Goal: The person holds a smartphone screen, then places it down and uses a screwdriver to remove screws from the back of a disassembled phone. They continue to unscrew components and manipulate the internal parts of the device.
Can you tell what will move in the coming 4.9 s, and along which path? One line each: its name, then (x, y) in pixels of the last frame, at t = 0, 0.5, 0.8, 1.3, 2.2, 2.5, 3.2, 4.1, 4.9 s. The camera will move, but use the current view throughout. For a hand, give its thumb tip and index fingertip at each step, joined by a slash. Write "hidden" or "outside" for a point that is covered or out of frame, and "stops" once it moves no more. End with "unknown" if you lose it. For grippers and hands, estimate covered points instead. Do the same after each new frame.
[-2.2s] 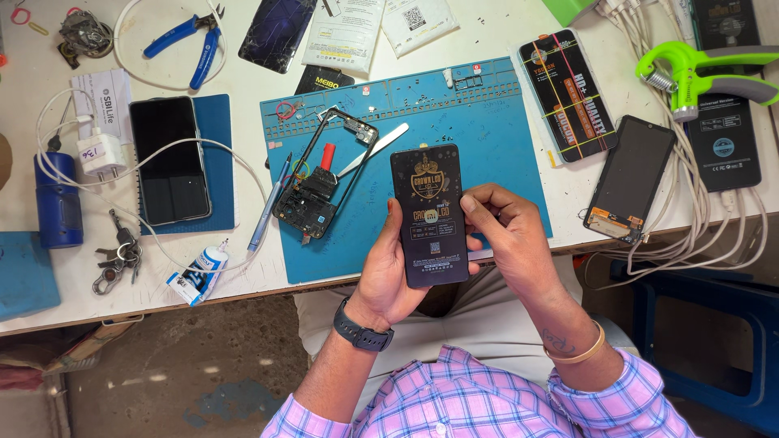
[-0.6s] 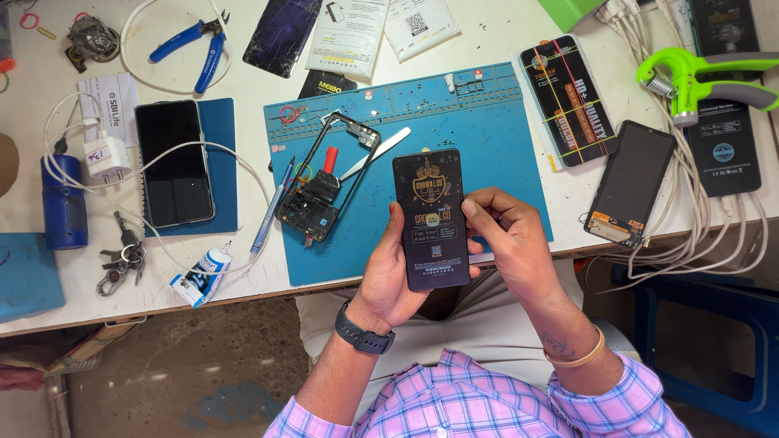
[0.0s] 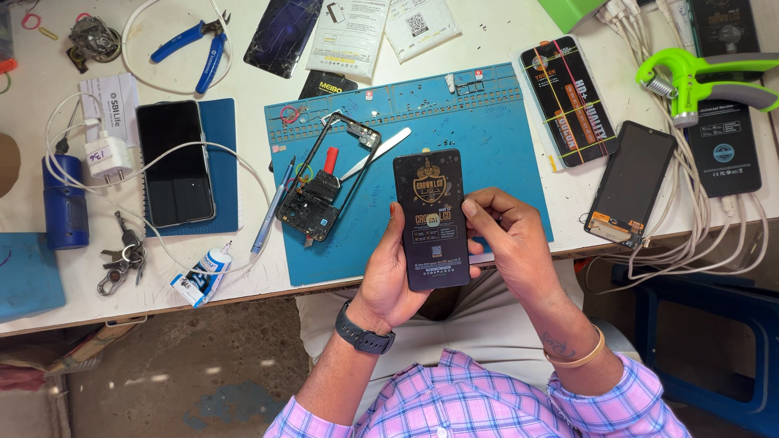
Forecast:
smartphone with gold Crown LCD printed screen film: (432, 220) (432, 220) (432, 220) (433, 220) (433, 219) (433, 219) (433, 219) (434, 220) (428, 204)
left hand: (390, 204)/(455, 202) (390, 204)/(456, 201) (390, 204)/(456, 202) (390, 203)/(457, 202) (390, 203)/(457, 202) (390, 204)/(456, 202) (391, 203)/(456, 201) (391, 203)/(456, 202) (372, 195)/(441, 191)

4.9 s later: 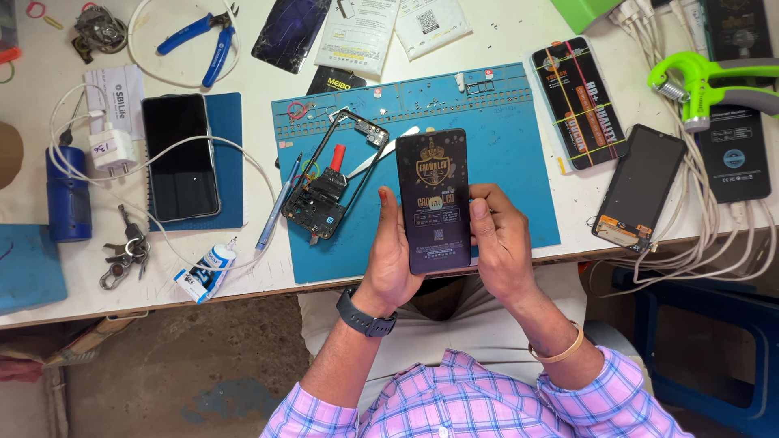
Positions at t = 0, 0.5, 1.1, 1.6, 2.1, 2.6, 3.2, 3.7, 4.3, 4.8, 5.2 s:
smartphone with gold Crown LCD printed screen film: (435, 202) (431, 204) (432, 204) (436, 163) (426, 162) (434, 196) stops
left hand: (379, 191)/(448, 189) (369, 192)/(457, 194) (369, 192)/(449, 193) (367, 150)/(461, 156) (360, 145)/(454, 152) (370, 185)/(451, 187) (369, 189)/(451, 189) (375, 189)/(449, 188) (376, 189)/(455, 189) stops
right hand: (480, 201)/(457, 204) (474, 201)/(455, 207) (470, 202)/(455, 203) (478, 164)/(465, 173) (472, 164)/(450, 158) (473, 205)/(456, 196) stops

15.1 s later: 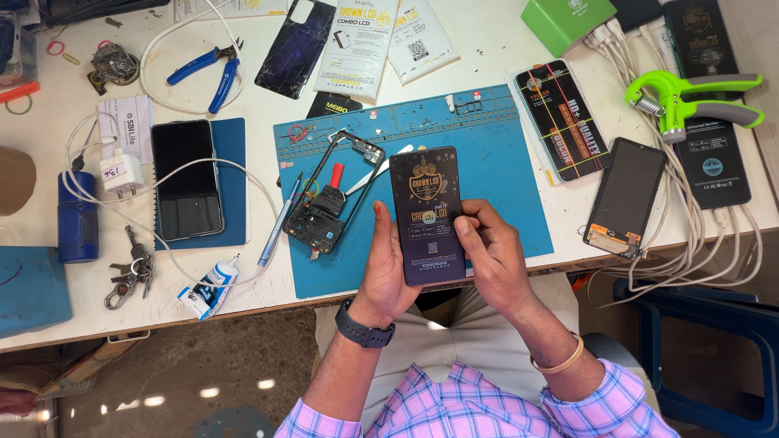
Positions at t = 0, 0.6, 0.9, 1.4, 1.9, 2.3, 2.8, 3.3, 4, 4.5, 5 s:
right hand: (461, 220)/(448, 216) (462, 220)/(448, 216) (461, 220)/(448, 215) (461, 220)/(448, 216) (462, 220)/(448, 216) (461, 221)/(448, 215) (462, 220)/(450, 216) (458, 222)/(472, 174) (493, 224)/(485, 219) (500, 229)/(490, 226) (450, 274)/(449, 251)

